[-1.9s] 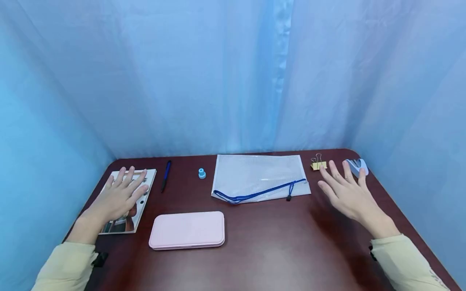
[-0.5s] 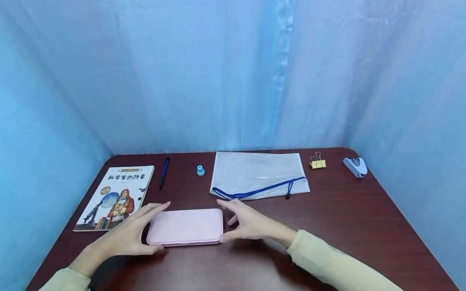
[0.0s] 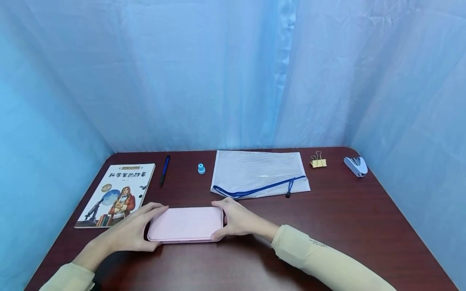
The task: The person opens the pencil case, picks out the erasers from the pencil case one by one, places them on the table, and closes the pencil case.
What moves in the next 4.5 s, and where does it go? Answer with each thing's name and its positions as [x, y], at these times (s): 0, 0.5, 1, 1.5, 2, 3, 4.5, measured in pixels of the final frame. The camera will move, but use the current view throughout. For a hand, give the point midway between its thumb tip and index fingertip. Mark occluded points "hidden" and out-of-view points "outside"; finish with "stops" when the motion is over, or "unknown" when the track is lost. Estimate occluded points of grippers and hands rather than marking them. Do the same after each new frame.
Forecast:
pink pencil case: [186, 225] [185, 225] [185, 225] [185, 225] [184, 225] [186, 218] [188, 215]
left hand: [170, 223] [171, 224] [171, 225] [171, 225] [171, 223] [160, 210] [162, 209]
right hand: [215, 220] [216, 224] [216, 224] [217, 223] [216, 220] [221, 196] [220, 207]

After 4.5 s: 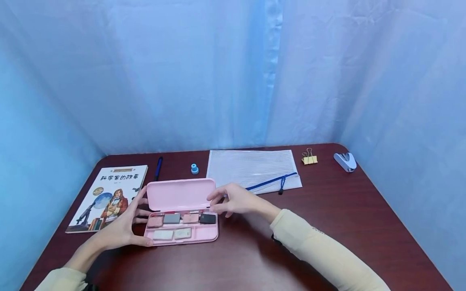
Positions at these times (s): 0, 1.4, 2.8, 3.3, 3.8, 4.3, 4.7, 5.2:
black eraser: [208, 219] [206, 219] [205, 219] [206, 220] [218, 210] [247, 210] [250, 214] [250, 213]
right hand: [213, 205] [209, 218] [210, 219] [211, 218] [223, 210] [250, 207] stops

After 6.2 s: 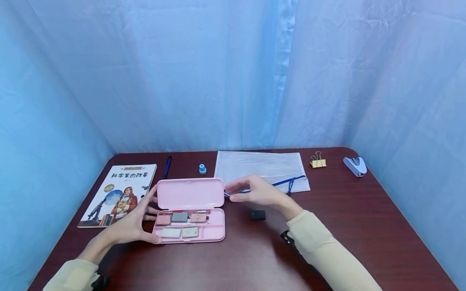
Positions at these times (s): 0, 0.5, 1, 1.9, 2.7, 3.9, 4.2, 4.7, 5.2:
pink eraser: [198, 217] [198, 217] [198, 217] [198, 218] [196, 219] [200, 218] [208, 212] [238, 202] [265, 202]
right hand: [232, 193] [209, 207] [207, 213] [204, 219] [204, 219] [205, 215] [214, 212] [243, 202] [270, 201]

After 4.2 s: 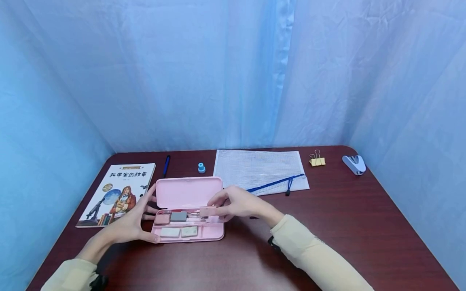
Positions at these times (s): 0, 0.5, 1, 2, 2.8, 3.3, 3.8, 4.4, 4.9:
pink eraser: [208, 211] [237, 201] [264, 201] [282, 212] stops
right hand: [214, 211] [242, 200] [269, 200] [288, 208] [291, 204] [289, 199] [251, 192] [211, 202] [196, 208]

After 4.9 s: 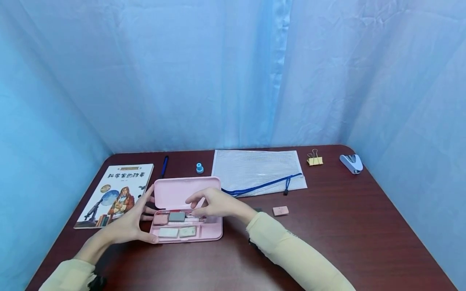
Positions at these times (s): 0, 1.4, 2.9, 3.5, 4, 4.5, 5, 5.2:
gray eraser: [177, 217] [177, 217] [176, 221] [176, 219] [187, 216] [212, 212] [242, 196] [255, 193]
right hand: [194, 208] [184, 217] [183, 220] [184, 219] [194, 215] [218, 209] [248, 193] [261, 190]

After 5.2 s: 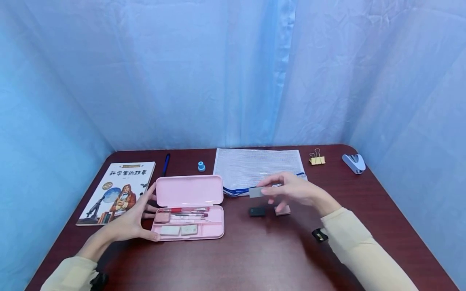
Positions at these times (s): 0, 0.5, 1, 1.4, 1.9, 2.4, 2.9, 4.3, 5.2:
gray eraser: [257, 192] [287, 199] [302, 204] [305, 204] stops
right hand: [263, 189] [292, 195] [306, 199] [308, 199] [312, 199] [314, 193] [303, 185] [208, 192] [173, 210]

